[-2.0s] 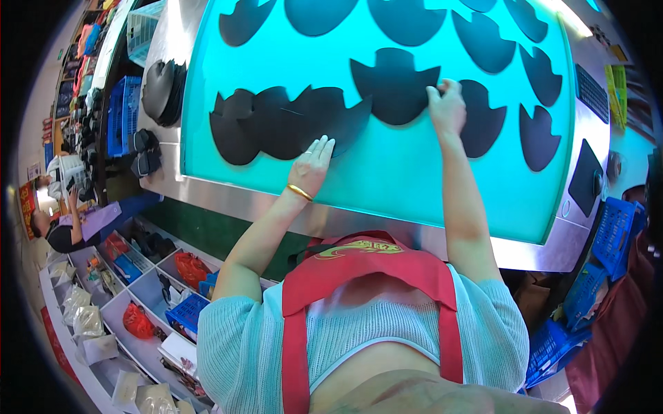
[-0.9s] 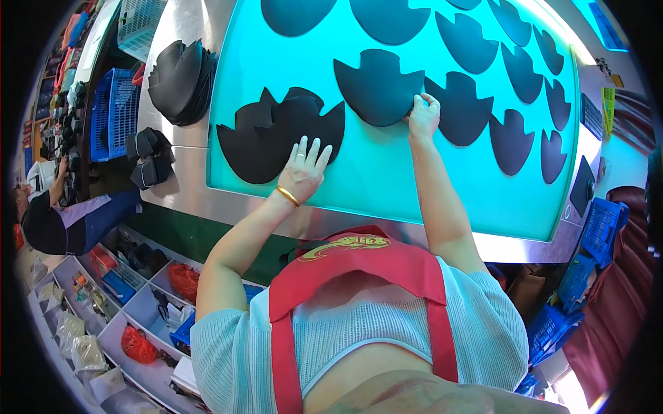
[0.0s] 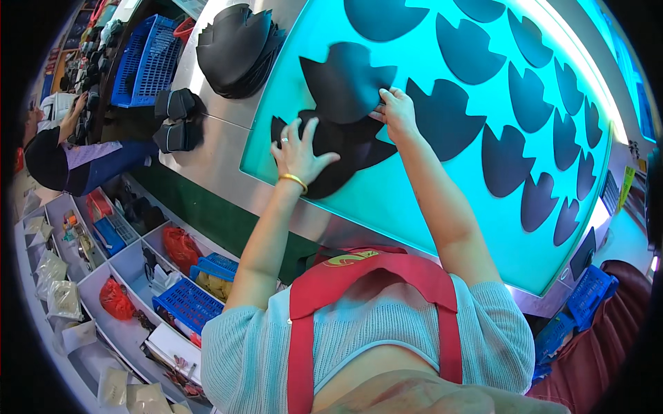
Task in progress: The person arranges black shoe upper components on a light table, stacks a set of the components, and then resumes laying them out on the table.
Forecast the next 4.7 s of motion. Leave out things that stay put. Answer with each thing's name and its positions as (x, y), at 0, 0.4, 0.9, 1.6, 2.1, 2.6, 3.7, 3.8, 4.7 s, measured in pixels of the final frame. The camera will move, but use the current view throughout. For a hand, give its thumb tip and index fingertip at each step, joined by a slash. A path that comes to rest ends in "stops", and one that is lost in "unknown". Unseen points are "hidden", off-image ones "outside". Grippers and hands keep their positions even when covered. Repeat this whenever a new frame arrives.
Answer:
black shoe upper piece: (347, 84) (348, 75) (384, 12) (385, 5) stops
black shoe upper piece: (347, 143) (339, 129) (339, 129) (339, 129) (352, 69) stops
black shoe upper piece: hidden hidden hidden hidden hidden (317, 144) (322, 156) (319, 155) (363, 182)
left hand: (335, 157)/(313, 119) (334, 112)/(318, 98) (399, 41)/(398, 15) (360, 74)/(352, 38) (344, 116)/(336, 81) (404, 150)/(415, 119) (303, 149)/(282, 124) (300, 151)/(273, 131) (321, 162)/(309, 164)
right hand: (378, 89)/(374, 87) (383, 87)/(386, 86) outside (377, 45)/(377, 21) (353, 104)/(355, 76) (440, 72)/(450, 53) (426, 145)/(445, 123) (423, 143)/(443, 121) (365, 196)/(363, 169)

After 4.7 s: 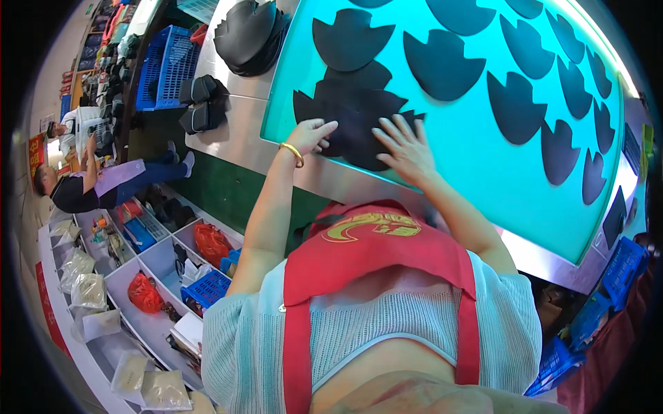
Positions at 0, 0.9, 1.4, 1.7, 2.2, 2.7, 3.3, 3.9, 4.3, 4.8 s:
black shoe upper piece: (375, 137) (473, 167) (557, 225) (570, 227) (578, 231) (578, 231) (569, 224) stops
black shoe upper piece: (350, 112) (373, 124) (492, 182) (496, 181) (506, 189) (506, 189) (508, 180) (509, 183) (516, 186) (525, 190)
left hand: (336, 126)/(326, 132) (360, 132)/(358, 97) (488, 172)/(495, 145) (490, 169)/(498, 145) (533, 182)/(550, 164) (540, 172)/(552, 164) (502, 215)/(520, 187) (495, 224)/(517, 200) unknown
right hand: (381, 156)/(376, 128) (471, 186)/(476, 160) (548, 239)/(555, 220) (560, 239)/(566, 221) (564, 194)/(573, 179) unknown

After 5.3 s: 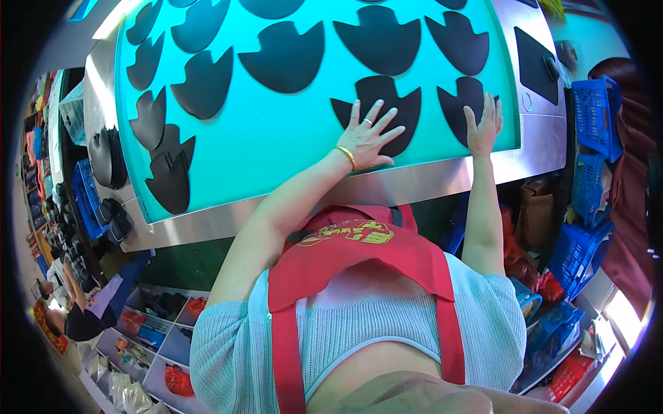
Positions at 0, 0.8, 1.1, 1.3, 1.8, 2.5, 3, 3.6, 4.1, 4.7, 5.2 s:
black shoe upper piece: (169, 184) (192, 171) (254, 150) (290, 138) (295, 136) (295, 136) (295, 136) (283, 133) (286, 136) (295, 133) (295, 134)
black shoe upper piece: hidden (174, 169) (185, 167) (186, 169) (201, 174) (210, 167) (216, 156) stops
black shoe upper piece: (172, 145) (172, 145) (172, 145) (172, 145) (172, 145) (179, 170) (178, 174) (167, 175) (162, 177) stops
left hand: (392, 164)/(403, 127) (195, 201)/(178, 181) (226, 181)/(211, 159) (224, 179)/(210, 156) (194, 176)/(190, 168) (166, 175)/(169, 177) (167, 183)/(165, 185) (166, 189)/(151, 182) (246, 183)/(248, 174) (290, 172)/(297, 161) (291, 171)/(299, 160)
right hand: (465, 106)/(487, 93) (210, 184)/(195, 159) (283, 170)/(271, 140) (317, 160)/(308, 129) (220, 183)/(207, 168) (241, 172)/(226, 159) (206, 189)/(192, 170) (269, 151)/(268, 122) (364, 123)/(385, 102) (368, 124)/(391, 104) (382, 101)/(413, 87)

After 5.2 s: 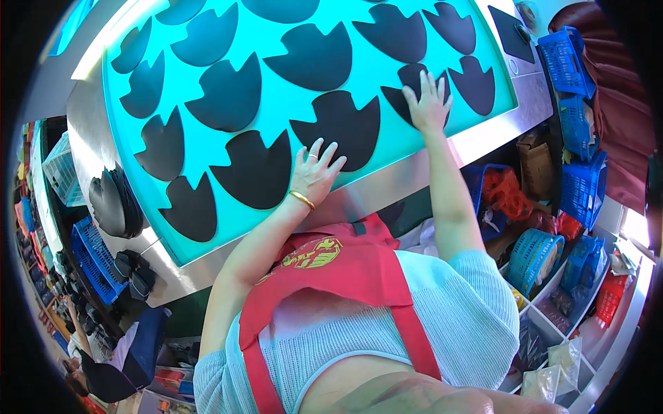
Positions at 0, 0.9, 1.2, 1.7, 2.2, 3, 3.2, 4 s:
left hand: (335, 171)/(342, 158) (335, 174)/(342, 158) (334, 178)/(338, 161) (250, 185)/(247, 180) (237, 204)/(228, 195) (185, 174)/(171, 174) stops
right hand: (403, 90)/(424, 73) (391, 66)/(406, 49) (348, 79)/(357, 59) (308, 139)/(299, 121) (288, 188)/(272, 167) (332, 198)/(324, 184) (326, 206)/(318, 193) (389, 181)/(384, 168)

